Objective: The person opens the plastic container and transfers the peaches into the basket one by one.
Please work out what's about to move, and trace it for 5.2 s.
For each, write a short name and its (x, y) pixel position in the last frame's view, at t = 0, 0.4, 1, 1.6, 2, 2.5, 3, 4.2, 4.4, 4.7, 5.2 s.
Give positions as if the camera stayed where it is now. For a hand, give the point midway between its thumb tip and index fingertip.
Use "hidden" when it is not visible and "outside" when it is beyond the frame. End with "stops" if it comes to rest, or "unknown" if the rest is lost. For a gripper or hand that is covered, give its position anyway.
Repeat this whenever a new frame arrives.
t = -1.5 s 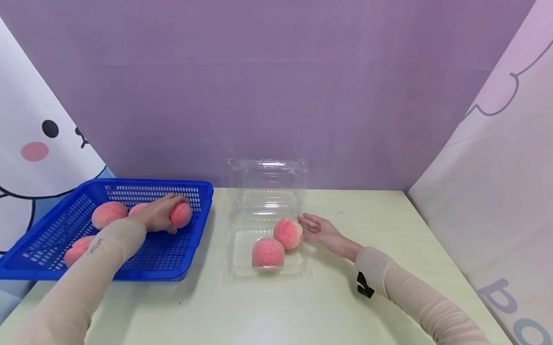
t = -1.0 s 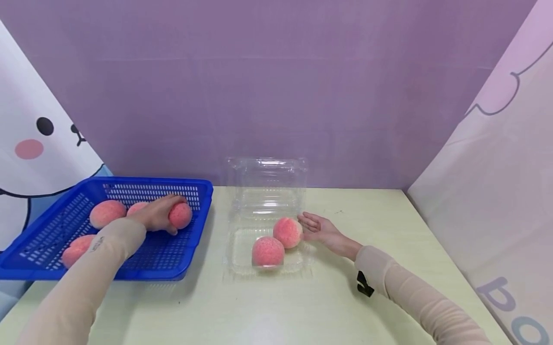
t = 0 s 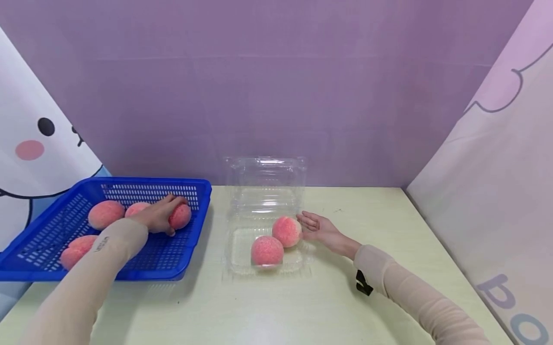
pink peach: (267, 253) (267, 253) (267, 253) (267, 253) (267, 253) (270, 252) (267, 249) (262, 240) (259, 239) (256, 241) (250, 237)
left hand: (180, 219) (178, 216) (192, 206) (247, 232) (269, 247) (277, 250) (274, 247) (267, 242) (266, 242) (262, 244) (256, 240)

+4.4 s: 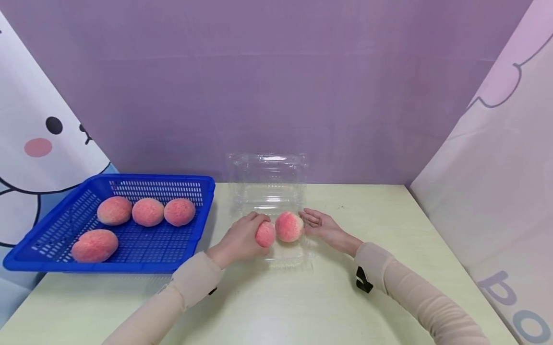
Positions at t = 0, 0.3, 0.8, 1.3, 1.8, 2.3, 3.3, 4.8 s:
pink peach: (262, 234) (258, 236) (252, 232) (232, 236) (176, 226) (145, 224) (142, 239) (146, 237)
left hand: (268, 237) (264, 238) (258, 234) (238, 236) (183, 224) (153, 224) (149, 240) (152, 238)

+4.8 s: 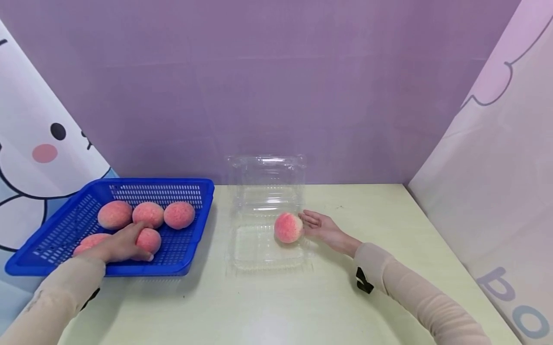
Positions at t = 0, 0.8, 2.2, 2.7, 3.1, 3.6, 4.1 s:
left hand: (152, 242) (146, 223) (253, 259) (277, 241) (282, 226) stops

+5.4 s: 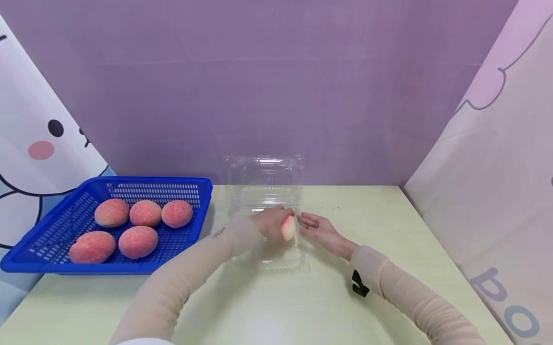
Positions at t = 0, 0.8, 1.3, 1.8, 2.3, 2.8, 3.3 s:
pink and pale yellow peach: (285, 227) (279, 220) (247, 219) (178, 216) (173, 238) (175, 242) hidden
left hand: (288, 230) (282, 222) (251, 220) (182, 217) (177, 237) (181, 239) unknown

